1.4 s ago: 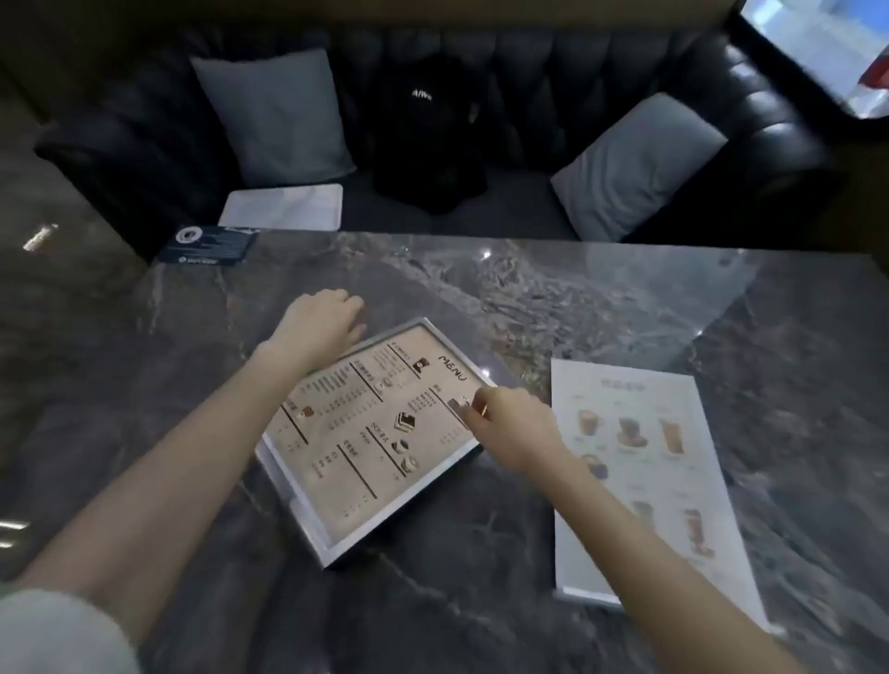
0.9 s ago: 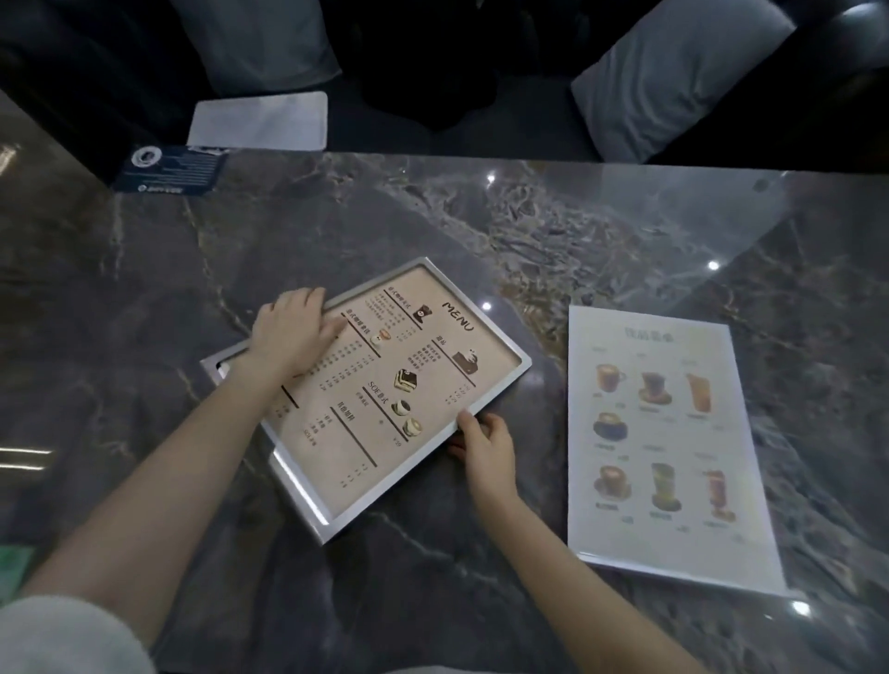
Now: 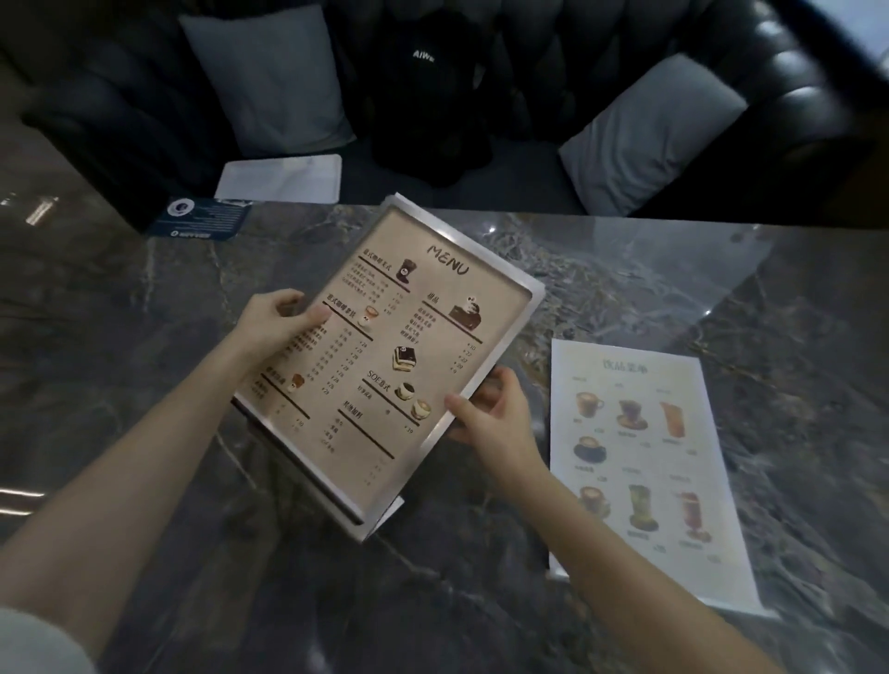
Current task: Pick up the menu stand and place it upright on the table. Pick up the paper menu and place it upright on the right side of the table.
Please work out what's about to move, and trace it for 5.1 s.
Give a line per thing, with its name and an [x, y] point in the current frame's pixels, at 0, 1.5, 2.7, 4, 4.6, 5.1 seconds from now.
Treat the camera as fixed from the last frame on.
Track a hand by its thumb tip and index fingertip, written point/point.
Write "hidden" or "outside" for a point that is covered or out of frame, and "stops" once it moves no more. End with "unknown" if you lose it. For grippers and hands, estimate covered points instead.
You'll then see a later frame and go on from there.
metal-framed brown menu stand: [382, 361] [416, 356] stops
white paper drinks menu: [640, 466] [640, 466] [640, 466] [675, 427] outside outside
left hand: [333, 306]/[307, 292] [347, 342]/[346, 326] [555, 497]/[552, 490] [637, 479]/[621, 467] outside outside
right hand: [447, 393]/[466, 369] [488, 397]/[493, 379] [716, 503]/[716, 472] [781, 563]/[801, 536] outside outside

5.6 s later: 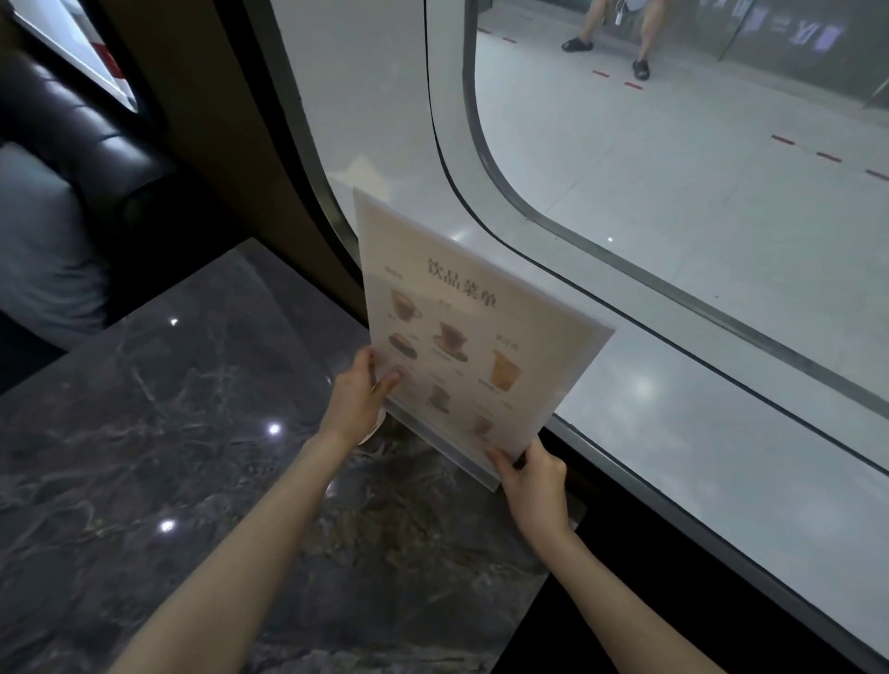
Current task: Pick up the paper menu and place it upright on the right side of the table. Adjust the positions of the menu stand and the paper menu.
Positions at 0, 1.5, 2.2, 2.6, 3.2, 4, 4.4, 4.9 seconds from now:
white paper drinks menu: [451, 356] [470, 359] stops
left hand: [397, 370]/[379, 349] [213, 543]/[209, 545] outside unknown
right hand: [492, 449]/[507, 435] [299, 540]/[317, 504] outside outside outside outside outside outside

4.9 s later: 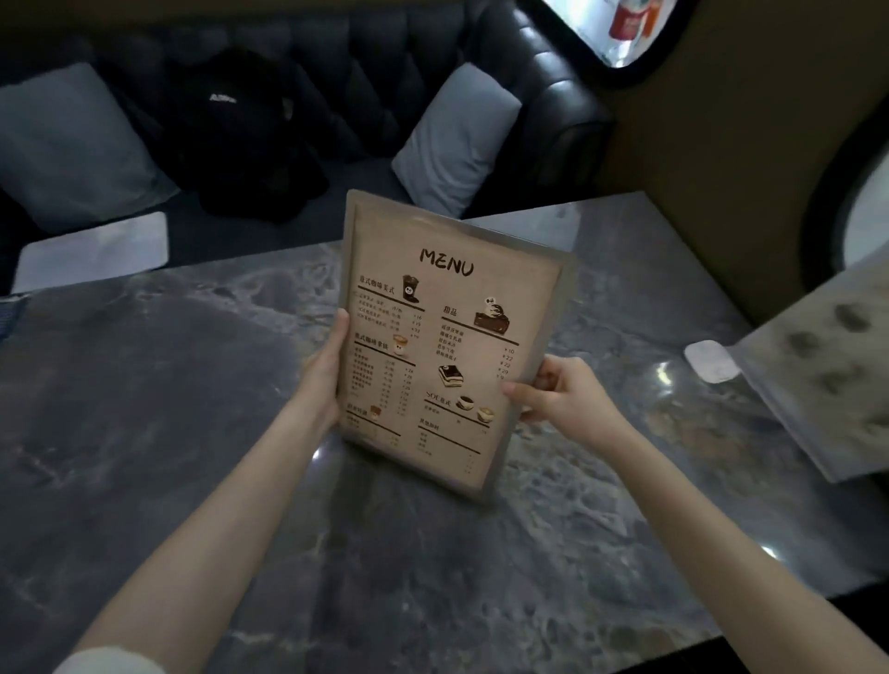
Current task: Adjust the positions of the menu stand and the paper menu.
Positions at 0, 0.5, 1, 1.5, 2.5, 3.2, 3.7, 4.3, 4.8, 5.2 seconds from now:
metal-framed brown menu stand: [438, 350] [665, 263] [763, 213] [770, 200] [760, 202] [794, 195] [803, 189] [822, 186] [835, 183] [806, 199]
left hand: [350, 309]/[378, 331] [581, 222]/[571, 252] [678, 176]/[672, 208] [700, 163]/[694, 191] [684, 185]/[664, 196] [673, 273]/[666, 282] [669, 271]/[687, 273] [688, 269]/[699, 270] [705, 266]/[716, 273] [747, 287]/[733, 287]
right hand: [504, 388]/[498, 371] [716, 310]/[706, 295] [794, 271]/[788, 257] [782, 262]/[778, 250] [777, 258]/[775, 249] outside outside outside outside outside

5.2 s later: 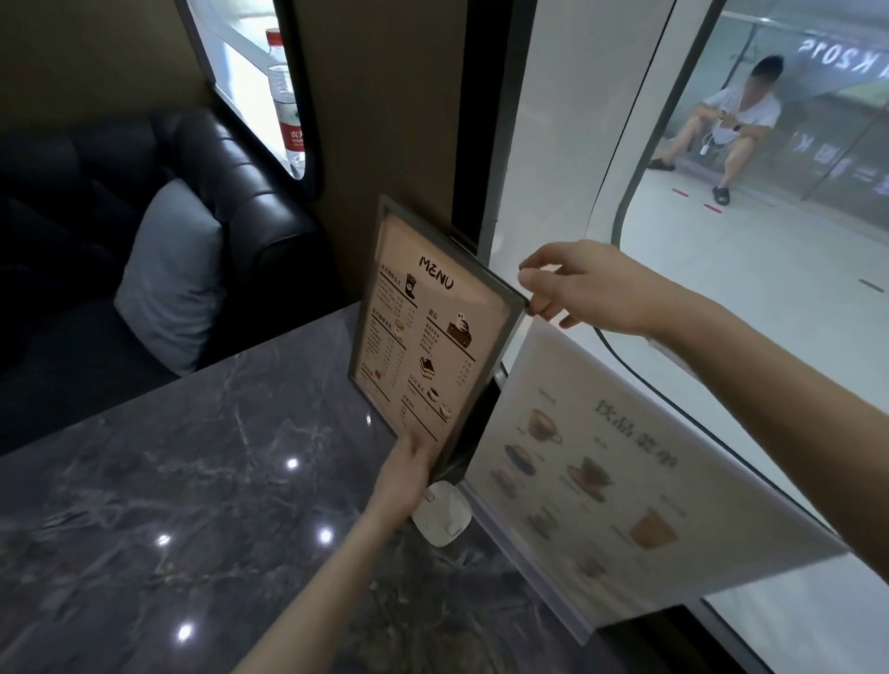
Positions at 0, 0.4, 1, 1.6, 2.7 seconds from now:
white paper drinks menu: [586, 492] [587, 492] [576, 488] [563, 481] [569, 495]
left hand: [431, 432]/[432, 421] [520, 550]/[482, 491] [502, 562]/[479, 510] [492, 554]/[472, 504] [472, 532]/[457, 503]
right hand: [515, 267]/[513, 278] [595, 339]/[583, 348] [604, 354]/[613, 389] [587, 341]/[596, 366] [567, 346]/[565, 306]

